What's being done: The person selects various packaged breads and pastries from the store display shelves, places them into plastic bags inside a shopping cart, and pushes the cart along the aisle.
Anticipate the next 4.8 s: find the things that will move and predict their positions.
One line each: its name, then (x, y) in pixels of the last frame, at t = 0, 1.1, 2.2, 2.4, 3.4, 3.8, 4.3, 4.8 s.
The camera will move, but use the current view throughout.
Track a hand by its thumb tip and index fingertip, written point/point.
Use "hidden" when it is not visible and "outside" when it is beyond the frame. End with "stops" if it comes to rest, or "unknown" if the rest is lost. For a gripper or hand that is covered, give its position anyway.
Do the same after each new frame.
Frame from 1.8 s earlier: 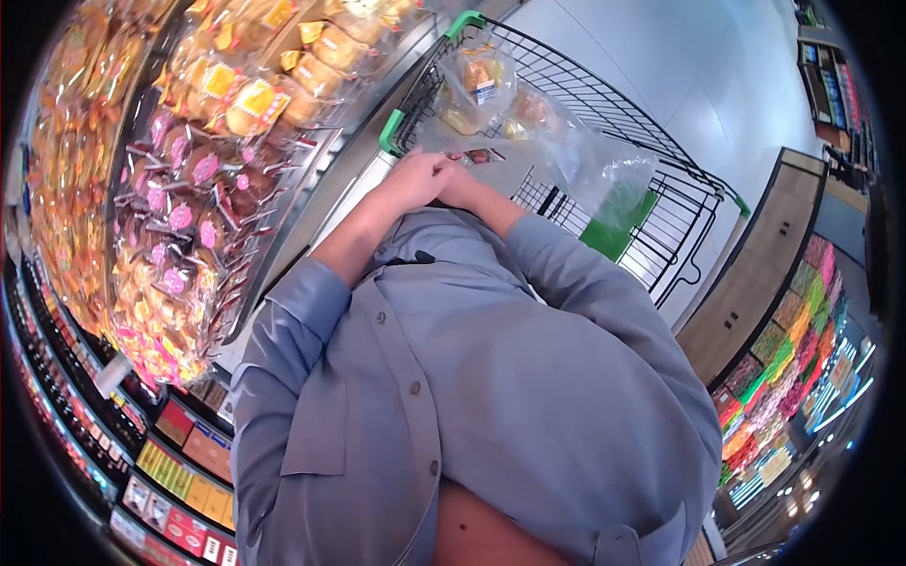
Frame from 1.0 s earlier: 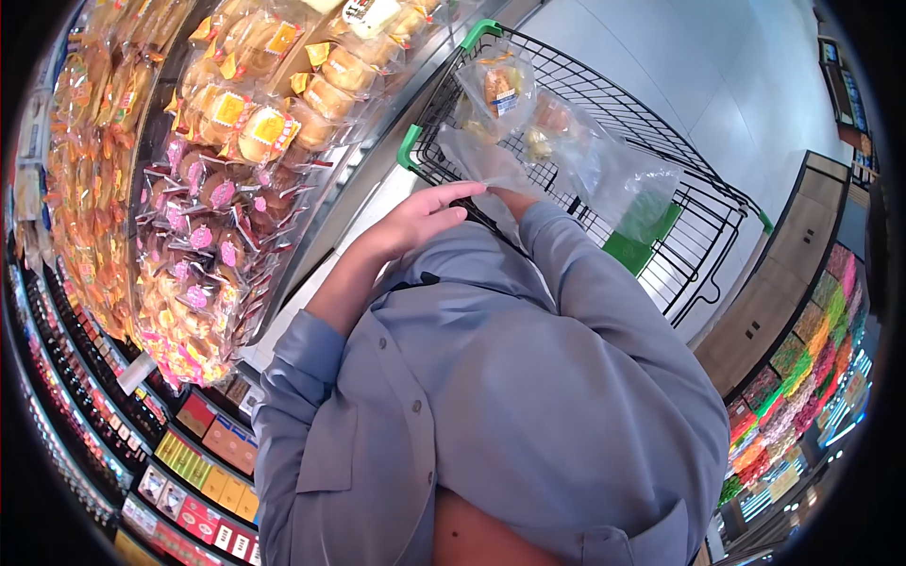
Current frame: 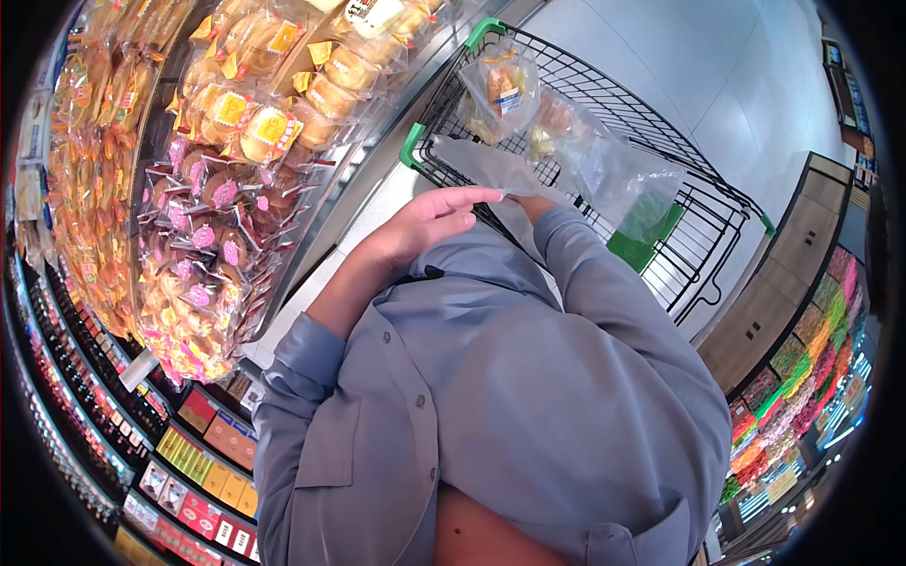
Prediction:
brown pastry with pink label: hidden hidden (295, 269) (281, 277) (246, 280) (208, 261) stops
brown pastry with pink label: hidden (496, 177) (394, 238) (345, 271) (301, 307) (256, 283) (262, 266) (240, 270)
left hand: (473, 223)/(497, 199) (453, 175)/(438, 143) (284, 289)/(283, 254) (262, 302)/(266, 266) (223, 316)/(207, 292) (214, 287)/(165, 279) (218, 286)/(174, 274) (256, 307)/(254, 278)
right hand: (472, 178)/(478, 172) (512, 191)/(511, 173) (424, 232)/(386, 180) (373, 269)/(320, 219) (261, 288)/(257, 274) (225, 271)/(224, 262) (227, 254)/(227, 232) (228, 236)/(218, 238)

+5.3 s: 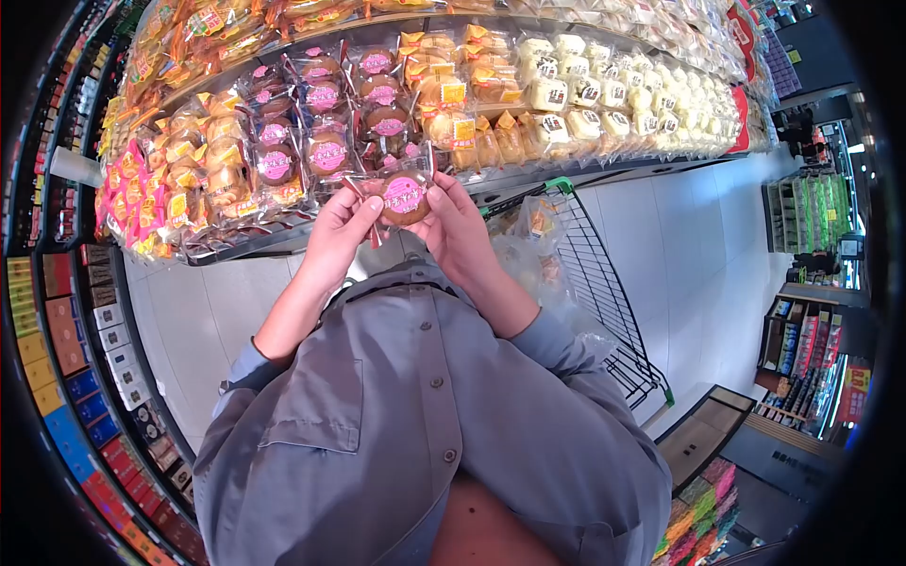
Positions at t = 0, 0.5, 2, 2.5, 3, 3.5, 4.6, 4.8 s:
black wire shopping cart with green trim: (580, 286) (580, 286) (580, 286) (580, 286) (580, 286) (567, 335) (573, 346) (579, 353)
brown pastry with pink label: (403, 197) (410, 202) (405, 171) (400, 156) stops
left hand: (375, 198)/(386, 188) (383, 208)/(393, 200) (404, 184)/(410, 137) (401, 167)/(407, 119) (445, 207)/(453, 169) (324, 286)/(319, 275) (460, 303)/(488, 277) (466, 313)/(495, 281)
right hand: (437, 187)/(420, 171) (434, 193)/(428, 176) (452, 183)/(450, 162) (518, 230)/(509, 228) (505, 264)/(499, 266) (503, 311)/(507, 312) (502, 381)/(511, 377) (522, 388)/(520, 382)

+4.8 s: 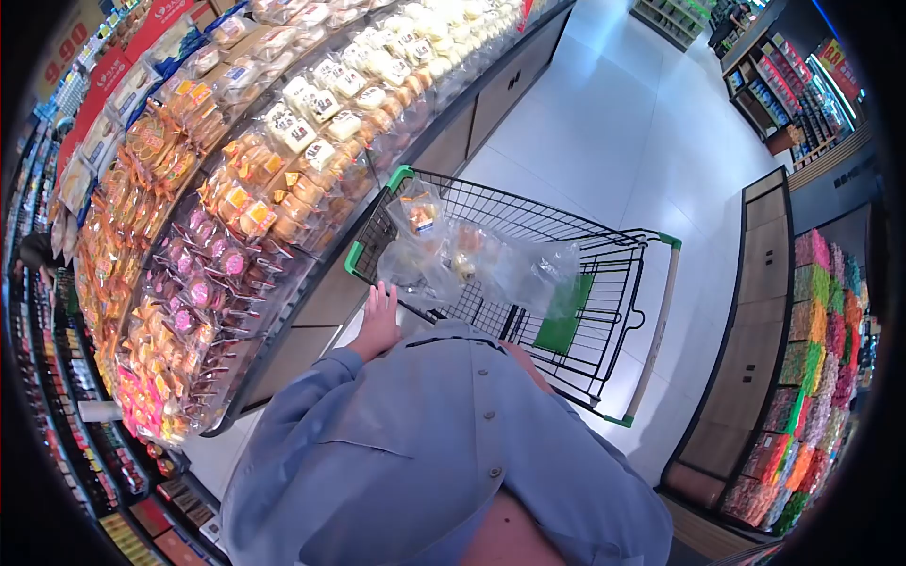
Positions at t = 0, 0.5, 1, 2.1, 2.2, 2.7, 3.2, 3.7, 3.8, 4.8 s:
black wire shopping cart with green trim: (512, 283) (544, 272) (554, 255) (520, 209) (518, 208) (529, 207) (542, 183) (579, 153) (582, 152) (589, 110)
left hand: (393, 327)/(392, 287) (420, 304)/(422, 266) (435, 278)/(432, 245) (424, 237)/(429, 214) (410, 241)/(414, 218) (406, 236)/(419, 209) (420, 204)/(434, 172) (461, 162)/(471, 135) (466, 160)/(474, 132) (506, 120)/(513, 100)
right hand: (494, 352)/(495, 348) (515, 337)/(521, 332) (522, 318)/(532, 317) (467, 253)/(483, 242) (467, 255)/(484, 241) (489, 279)/(501, 262) (520, 253)/(535, 251) (551, 207)/(558, 214) (554, 204)/(561, 210) (578, 157)/(584, 164)

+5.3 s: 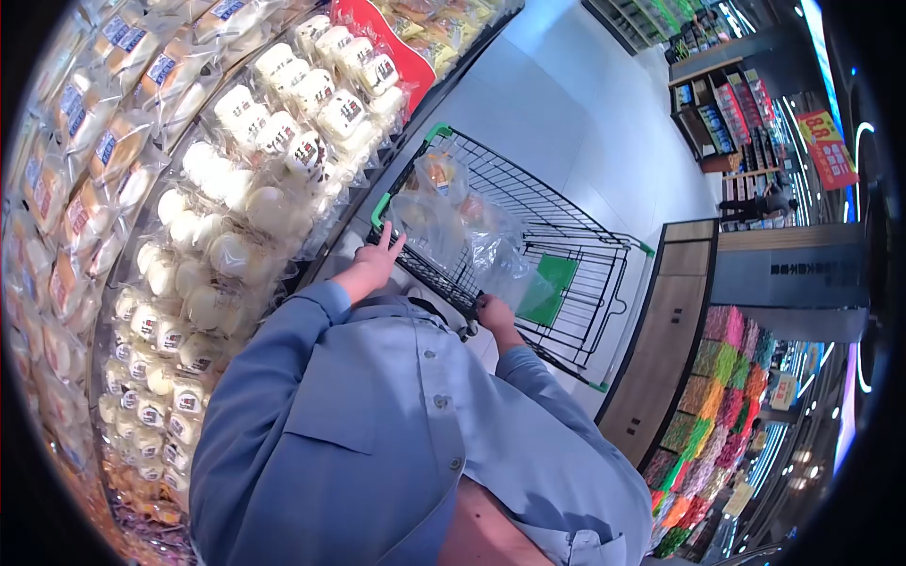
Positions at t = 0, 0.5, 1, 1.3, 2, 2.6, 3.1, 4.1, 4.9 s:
black wire shopping cart with green trim: (512, 252) (528, 211) (528, 193) (526, 191) (521, 180) stops
square white red-bean cake packet: (307, 150) (307, 150) (317, 126) (323, 112) (396, 170) (367, 215) (365, 218) (397, 178) (395, 185)
round white bun packet: (269, 209) (269, 209) (269, 209) (269, 209) (269, 209) (269, 209) (269, 209) (269, 209) (320, 215)
left hand: (377, 274)/(400, 235) (412, 237)/(414, 203) (406, 110)/(396, 87) (356, 86)/(354, 76) (378, 162)/(378, 159) (352, 214)/(344, 193) (333, 209)/(349, 194) (281, 232)/(249, 185) (298, 225)/(323, 177)
right hand: (481, 306)/(483, 301) (469, 266)/(466, 258) (465, 243)/(464, 242) (466, 241)/(467, 239) (454, 174)/(446, 184) (398, 189)/(385, 198) (394, 196)/(379, 196) (420, 165)/(386, 171) (423, 170)/(388, 180)

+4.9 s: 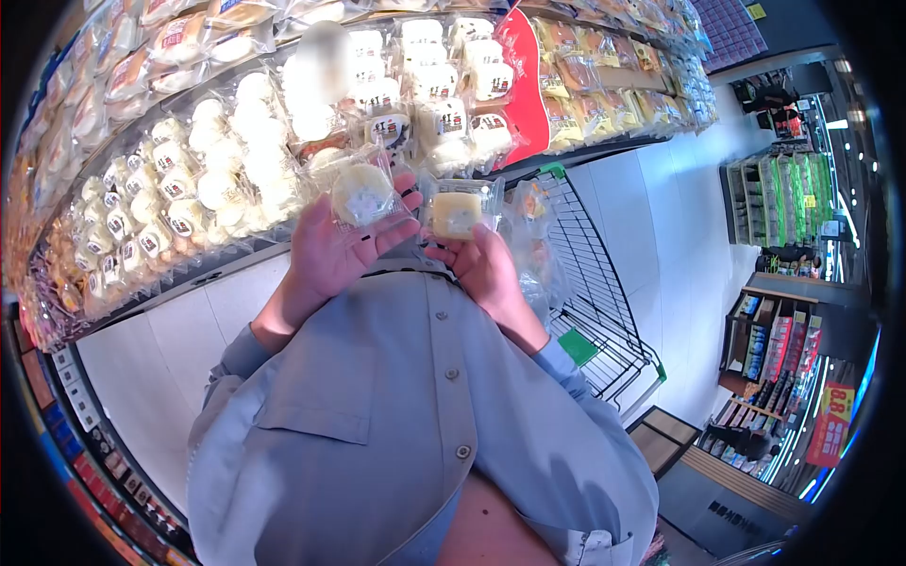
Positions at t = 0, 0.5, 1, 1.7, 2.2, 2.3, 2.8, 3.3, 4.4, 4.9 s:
clear plastic bag: (500, 233) (500, 233) (500, 233) (497, 241) (492, 246) (489, 248) (502, 249) (491, 254) hidden hidden
square white red-bean cake packet: (456, 214) (472, 227) (519, 259) (499, 249) (492, 244) (487, 244) (508, 255) (509, 237) hidden hidden
round white bun packet: (361, 194) (446, 216) (514, 255) (480, 252) (481, 237) (477, 238) (498, 246) (495, 247) hidden hidden
square white red-bean cake packet: (386, 132) (386, 132) (386, 132) (386, 132) (386, 132) (386, 132) (386, 132) (386, 132) (386, 141) (373, 161)
left hand: (323, 192)/(385, 163) (452, 244)/(457, 173) (511, 295)/(548, 238) (484, 240)/(477, 234) (479, 236)/(477, 229) (478, 239)/(477, 230) (472, 243)/(474, 229) (455, 251)/(457, 231) (365, 171)/(353, 155) (342, 188)/(336, 192)
right hand: (481, 224)/(447, 208) (485, 231)/(466, 206) (540, 260)/(528, 236) (507, 253)/(506, 242) (505, 260)/(514, 260) (504, 262)/(519, 263) (534, 255)/(530, 258) (517, 280)/(515, 278) (436, 191)/(439, 154) (427, 191)/(426, 165)

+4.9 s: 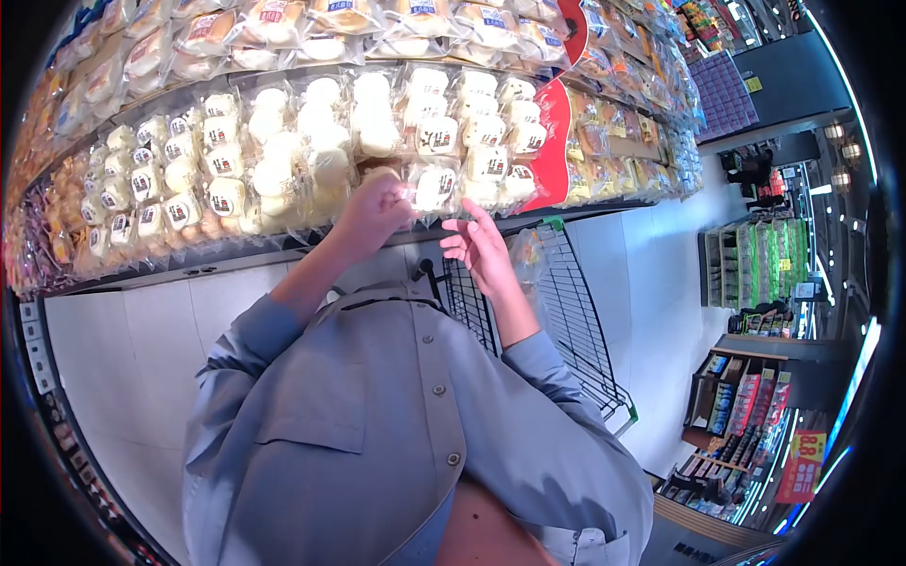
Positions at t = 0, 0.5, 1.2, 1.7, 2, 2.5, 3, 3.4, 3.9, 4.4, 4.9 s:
square white red-bean cake packet: (433, 187) (372, 242) (338, 249) (374, 236) (408, 232) (437, 234) (442, 242) (460, 247) (523, 249) (546, 257) (538, 256)
left hand: (407, 203)/(400, 206) (335, 248)/(346, 231) (319, 260)/(334, 247) (360, 240)/(371, 233) (391, 229)/(404, 228) (424, 232)/(439, 234) (429, 236)/(444, 235) (451, 246)/(461, 232) (513, 272)/(521, 244) (472, 166)/(452, 163) (480, 170)/(468, 169)
right hand: (470, 221)/(467, 200) (390, 254)/(383, 261) (360, 256)/(368, 269) (406, 237)/(404, 253) (445, 240)/(437, 258) (469, 246)/(464, 260) (482, 257)/(476, 265) (491, 262)/(481, 271) (538, 258)/(531, 223) (569, 254)/(535, 235) (559, 250)/(526, 237)

